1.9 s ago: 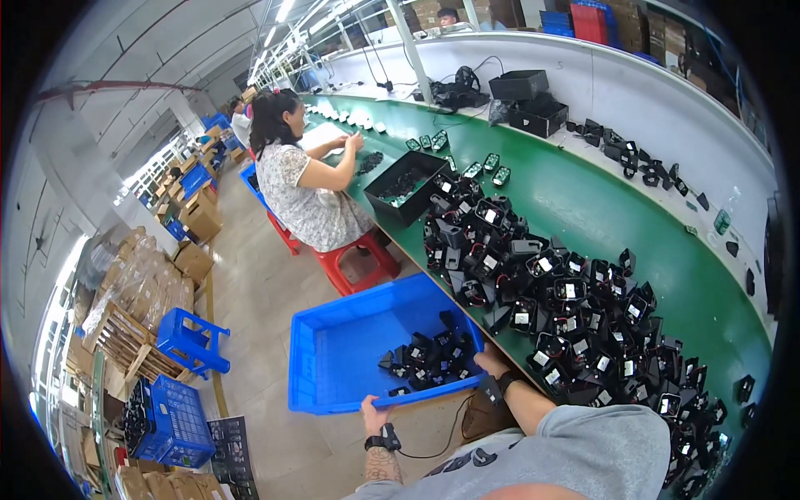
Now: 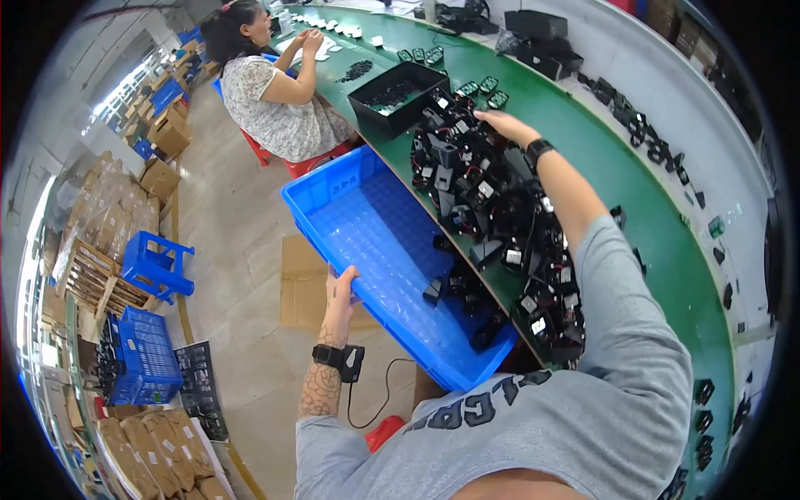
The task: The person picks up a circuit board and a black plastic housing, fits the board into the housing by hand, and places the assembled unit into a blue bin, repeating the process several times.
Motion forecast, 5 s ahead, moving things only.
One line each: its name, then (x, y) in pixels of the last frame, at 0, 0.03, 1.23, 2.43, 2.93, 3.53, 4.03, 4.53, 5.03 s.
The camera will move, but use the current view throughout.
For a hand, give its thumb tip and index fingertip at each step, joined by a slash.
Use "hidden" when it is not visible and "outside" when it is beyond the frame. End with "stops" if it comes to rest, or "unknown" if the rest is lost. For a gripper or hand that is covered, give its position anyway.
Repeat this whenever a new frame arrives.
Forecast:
large blue plastic bin: (398, 269) (389, 280) (406, 274) (380, 279) (339, 278) (341, 284) stops
heap of black plastic housings: (465, 162) (447, 170) (412, 213) (388, 256) (335, 267) (321, 272) stops
handful of black plastic housings: hidden hidden (436, 115) (436, 115) (436, 115) (436, 115) (439, 124) (434, 138) (468, 106)
black plastic housing: hidden hidden hidden (425, 182) (425, 182) (429, 186) (432, 189) (385, 158) (402, 150)
left hand: (355, 271)/(346, 259) (354, 273)/(343, 261) (369, 263)/(349, 248) (344, 305)/(327, 296) (318, 326)/(297, 332) (337, 330)/(324, 332) (446, 198)/(436, 175) (400, 161)/(389, 146) (458, 155)/(434, 136)
right hand: (473, 115)/(480, 116) (468, 117)/(474, 119) (395, 184)/(404, 165) (420, 349)/(413, 339) (394, 329)/(381, 325) (378, 228)/(385, 211) (422, 121)/(440, 99) (428, 142)/(425, 120) (463, 102)/(465, 102)

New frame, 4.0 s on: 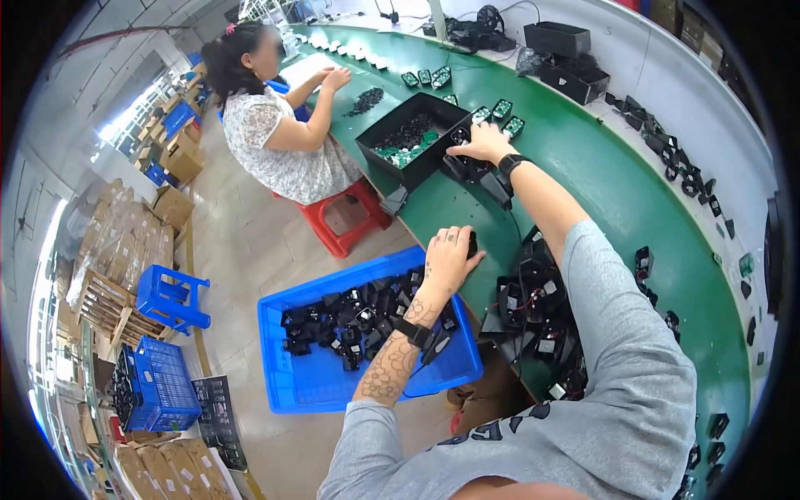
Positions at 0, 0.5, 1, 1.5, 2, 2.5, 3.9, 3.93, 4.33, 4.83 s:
handful of black plastic housings: (472, 157) (467, 176) (507, 140) (510, 118) (466, 169) (497, 171) (492, 196) (489, 197) (410, 293) (428, 351)
black plastic housing: (466, 244) (412, 202) (431, 194) (451, 185) (441, 202) (431, 220) (437, 211) (436, 212) (366, 330) (394, 363)
black plastic housing: (394, 201) (405, 196) hidden hidden hidden hidden (436, 238) (435, 239) (366, 341) hidden
black plastic housing: hidden hidden (491, 200) (484, 200) (471, 212) (482, 228) (492, 240) stops
left hand: (481, 254)/(471, 228) (429, 207)/(417, 189) (495, 202)/(468, 177) (484, 198)/(469, 186) (473, 206)/(465, 194) (489, 233)/(468, 194) (456, 228)/(444, 196) (454, 230)/(445, 201) (375, 332)/(368, 317) (398, 352)/(382, 335)
right hand: (454, 156)/(473, 127) (461, 183)/(457, 155) (503, 138)/(503, 135) (516, 115)/(507, 105) (497, 127)/(485, 140) (500, 147)/(494, 149) (494, 165)/(489, 167) (493, 166)/(487, 169) (399, 299)/(407, 289) (427, 356)/(432, 348)

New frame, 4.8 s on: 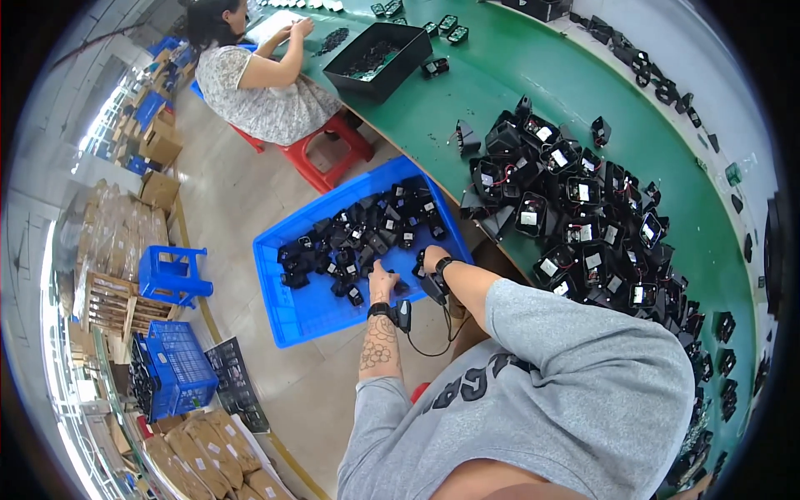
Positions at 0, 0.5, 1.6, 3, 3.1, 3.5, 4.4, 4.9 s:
handful of black plastic housings: (424, 264) (442, 259) (442, 259) hidden hidden hidden hidden hidden
black plastic housing: (466, 137) hidden (465, 176) hidden hidden hidden hidden hidden
bunch of black plastic housings: (500, 156) (500, 156) (500, 156) (500, 156) (500, 156) (500, 134) (505, 103) (430, 101)
left hand: (395, 270)/(378, 255) (460, 135)/(452, 113) (479, 169)/(471, 157) (510, 204)/(466, 147) (515, 193)/(474, 136) (519, 168)/(489, 114) (517, 125)/(499, 94) (449, 119)/(425, 80)
right hand: (423, 269)/(428, 261) (451, 146)/(454, 143) (427, 60)/(433, 52) (518, 120)/(511, 73) (516, 126)/(512, 83) (504, 136)/(500, 109) (501, 93)/(499, 82) (424, 76)/(422, 58)

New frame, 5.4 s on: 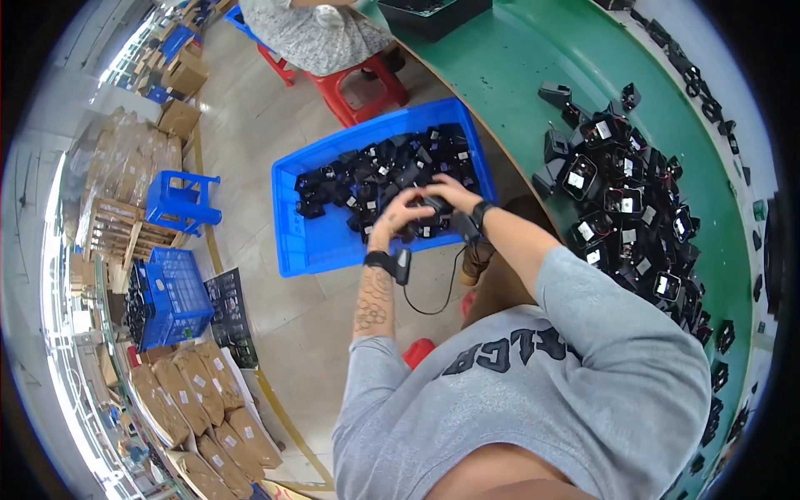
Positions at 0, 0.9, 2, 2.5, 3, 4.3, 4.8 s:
black plastic housing: (605, 130) hidden (605, 136) (650, 96) (675, 91) (657, 80) (467, 185)
black plastic housing: (578, 177) hidden (576, 169) (574, 173) (580, 171) (424, 147) (426, 197)
left hand: (442, 206)/(439, 188) (467, 133)/(442, 101) (585, 193)/(585, 145) (586, 197)/(590, 154) (585, 193)/(593, 152) (444, 141)/(413, 139) (435, 202)/(410, 193)
right hand: (435, 184)/(440, 173) (495, 146)/(497, 128) (612, 150)/(606, 125) (650, 88)/(644, 73) (678, 80)/(670, 72) (654, 49)/(643, 55) (457, 180)/(464, 174)

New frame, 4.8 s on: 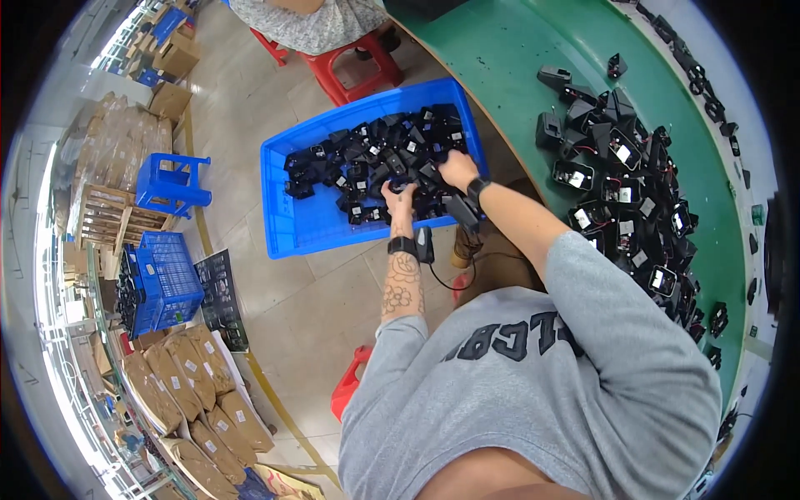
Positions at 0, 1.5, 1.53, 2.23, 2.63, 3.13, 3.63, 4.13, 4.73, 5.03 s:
black plastic housing: (398, 186) (691, 181) (692, 223) (713, 367) (704, 343) (703, 333) (700, 335) (699, 331) (686, 329) (687, 337)
small green circuit board: hidden (665, 428) (667, 425) (685, 378) (689, 350) (688, 349) (684, 345) (683, 344) (687, 328) (689, 339)
left hand: (407, 191)/(381, 183) (704, 189)/(701, 159) (706, 230)/(703, 193) (690, 383)/(725, 367) (684, 361)/(718, 343) (685, 348)/(718, 333) (682, 349)/(714, 334) (681, 345)/(711, 331) (687, 335)/(698, 309) (684, 347)/(700, 315)
right hand: (429, 167)/(436, 160) (664, 428)/(665, 433) (665, 425)/(666, 429) (686, 390)/(681, 390) (691, 355)/(689, 354) (691, 361)/(687, 359) (686, 353)/(684, 351) (684, 352)/(683, 350) (690, 361)/(701, 355) (682, 359)/(691, 356)

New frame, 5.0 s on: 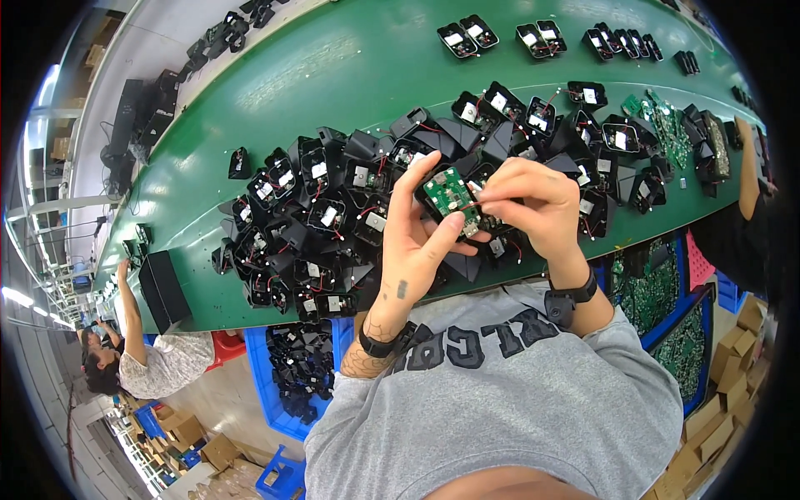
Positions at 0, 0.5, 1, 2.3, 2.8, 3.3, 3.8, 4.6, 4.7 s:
black plastic housing: (450, 203) (433, 190) (418, 196) (430, 208) (430, 218) (431, 227) (429, 227) (429, 238) (429, 237)
small green circuit board: (452, 199) (436, 190) (444, 193) (454, 208) (457, 216) (460, 222) (458, 224) (460, 237) (460, 237)
left hand: (458, 216)/(432, 156) (457, 208)/(415, 154) (450, 210)/(430, 168) (451, 227)/(446, 182) (453, 235)/(448, 190) (454, 241)/(441, 194) (455, 239)/(454, 198) (457, 251)/(450, 205) (456, 251)/(451, 206)
right hand: (486, 212)/(485, 195) (470, 187)/(457, 163) (458, 206)/(456, 207) (463, 221)/(463, 214) (464, 231)/(464, 223) (468, 242)/(470, 228) (465, 240)/(467, 225) (469, 257)/(473, 241) (469, 257)/(473, 240)

